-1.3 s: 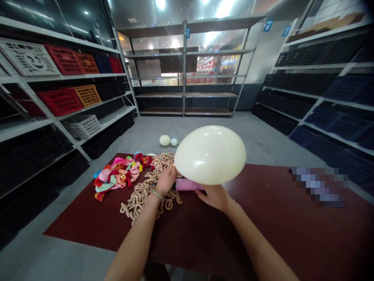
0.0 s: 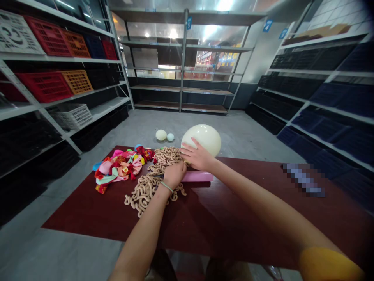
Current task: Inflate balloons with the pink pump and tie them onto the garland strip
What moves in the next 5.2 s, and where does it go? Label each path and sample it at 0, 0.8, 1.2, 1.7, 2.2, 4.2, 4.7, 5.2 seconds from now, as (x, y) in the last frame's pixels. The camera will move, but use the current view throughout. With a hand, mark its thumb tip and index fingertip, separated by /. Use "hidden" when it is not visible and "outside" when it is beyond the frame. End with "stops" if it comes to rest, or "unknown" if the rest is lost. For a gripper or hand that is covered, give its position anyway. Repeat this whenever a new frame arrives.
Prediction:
pale yellow balloon: (202, 140) (211, 135) (199, 119) (185, 125) (188, 132) (203, 144) (197, 143) (189, 139)
left hand: (184, 164)/(182, 167) (186, 157)/(187, 163) (179, 155)/(179, 156) (176, 155)/(175, 156) (172, 155)/(172, 156) (178, 157)/(179, 157) (176, 153)/(174, 155) (177, 154)/(175, 156)
right hand: (187, 163)/(180, 156) (194, 155)/(187, 153) (186, 152)/(177, 150) (190, 152)/(173, 150) unknown

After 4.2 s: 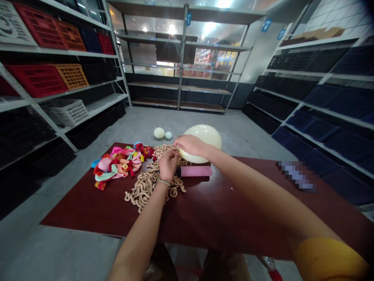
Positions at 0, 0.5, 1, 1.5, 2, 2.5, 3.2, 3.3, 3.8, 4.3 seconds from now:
pale yellow balloon: (203, 141) (198, 140) (190, 136) (196, 139) (188, 139) (196, 142) (201, 144) (199, 143) (206, 148) (198, 145)
beige curved garland piece: (175, 155) (175, 155) (177, 157) (176, 155) (179, 154) (182, 155) (183, 157) stops
left hand: (178, 154)/(180, 155) (176, 150)/(174, 152) (178, 151)/(175, 153) (177, 150)/(176, 153) (181, 153)/(180, 151) (183, 156)/(184, 155) (191, 159)/(189, 165) (192, 161)/(188, 166) (183, 152)/(187, 162) (185, 152)/(188, 157)
right hand: (180, 145)/(178, 147) (185, 149)/(182, 154) (181, 159)/(185, 156) (187, 159)/(189, 161) (195, 154)/(198, 160) (191, 152)/(190, 151) (187, 150)/(195, 153) (183, 151)/(192, 153) (187, 146)/(189, 151) (198, 145)/(197, 147)

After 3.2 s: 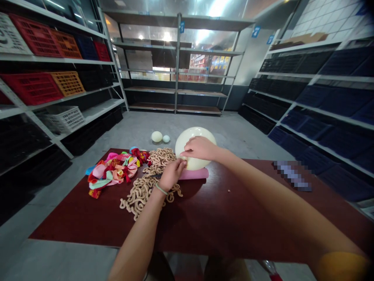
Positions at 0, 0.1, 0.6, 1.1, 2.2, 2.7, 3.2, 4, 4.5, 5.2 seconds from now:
pale yellow balloon: (196, 147) (194, 146) (200, 151) (192, 148) (201, 151) (195, 146) (180, 142) (194, 144) stops
beige curved garland piece: (179, 161) (179, 161) (180, 162) (181, 160) (181, 163) (175, 161) (181, 165) (191, 168) stops
left hand: (187, 162)/(185, 169) (188, 165)/(184, 170) (178, 156)/(183, 165) (180, 156)/(183, 160) (184, 162)/(180, 161) (177, 158)/(173, 157) (181, 163)/(179, 162) (190, 169)/(190, 168) (189, 166)/(189, 167) (187, 165)/(186, 167)
right hand: (182, 154)/(190, 156) (178, 154)/(187, 156) (182, 149)/(184, 155) (192, 148)/(192, 150) (182, 156)/(185, 158) (180, 156)/(182, 159) (185, 161)/(183, 161) (200, 167)/(195, 167) stops

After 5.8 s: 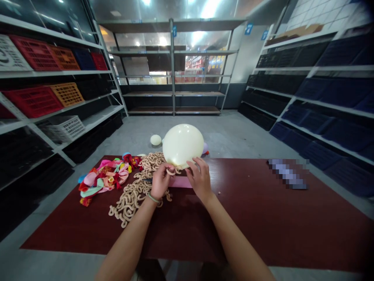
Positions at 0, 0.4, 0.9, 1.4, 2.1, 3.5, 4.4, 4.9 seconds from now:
pale yellow balloon: (183, 144) (183, 135) (186, 152) stops
red printed balloon: hidden hidden hidden hidden (109, 181) (151, 161) (130, 164) (133, 163)
beige curved garland piece: (175, 172) (182, 162) (197, 119) hidden hidden hidden hidden hidden
left hand: (173, 168)/(173, 168) (180, 159)/(180, 160) (178, 152)/(177, 145) (136, 164)/(140, 161) (100, 184)/(105, 181) (158, 161)/(158, 161) (140, 160)/(137, 162) (145, 161)/(142, 163)
right hand: (189, 169)/(187, 162) (195, 159)/(192, 152) (201, 153)/(196, 145) (162, 165)/(159, 164) (121, 183)/(119, 184) (180, 186)/(177, 176) (185, 186)/(178, 173) (184, 186)/(177, 173)

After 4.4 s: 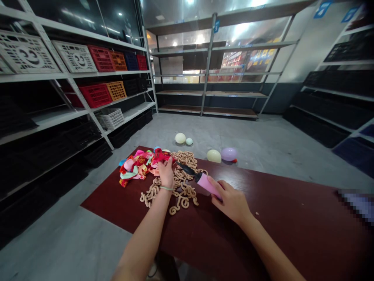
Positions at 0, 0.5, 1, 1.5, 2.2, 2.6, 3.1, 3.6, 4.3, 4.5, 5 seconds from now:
pink hand pump: (206, 183) (205, 183) (199, 184) (198, 184) (201, 186) (204, 187) (205, 184) (201, 184) (200, 183) (213, 181) (205, 180)
red printed balloon: (163, 158) (165, 158) (168, 161) (165, 163) (163, 150) (134, 156) (139, 153) (156, 141) (159, 144) (137, 160) (152, 145)
left hand: (172, 156)/(168, 158) (177, 158)/(173, 159) (174, 159)/(181, 161) (171, 158)/(175, 165) (180, 158)/(180, 163) (155, 153)/(157, 158) (160, 155)/(162, 160) (178, 152)/(178, 158) (175, 156)/(176, 161) (161, 155)/(162, 159) (172, 157)/(174, 160)
right hand: (215, 194)/(209, 178) (214, 194)/(208, 178) (204, 195)/(204, 178) (205, 194)/(204, 178) (204, 195)/(205, 178) (210, 195)/(208, 180) (213, 193)/(213, 178) (205, 193)/(208, 179) (205, 193)/(207, 179) (219, 186)/(219, 175) (212, 188)/(214, 176)

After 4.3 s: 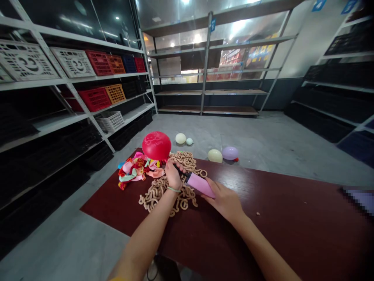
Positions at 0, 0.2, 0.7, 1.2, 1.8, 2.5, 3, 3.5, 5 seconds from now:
pink hand pump: (199, 184) (212, 181) (204, 181) (199, 181) (207, 181) (202, 185) (211, 183) (208, 183) (215, 182)
red printed balloon: (157, 146) (135, 163) (149, 147) hidden hidden (145, 150) (128, 158) (147, 142) (133, 152)
left hand: (173, 158)/(174, 163) (159, 157)/(160, 160) (170, 158)/(172, 162) unknown
right hand: (204, 194)/(206, 179) (219, 187)/(218, 175) (212, 189)/(213, 176) (211, 188)/(211, 176) (217, 188)/(215, 176) (212, 193)/(210, 177) (222, 189)/(219, 179) (221, 191)/(216, 179) (227, 188)/(221, 175)

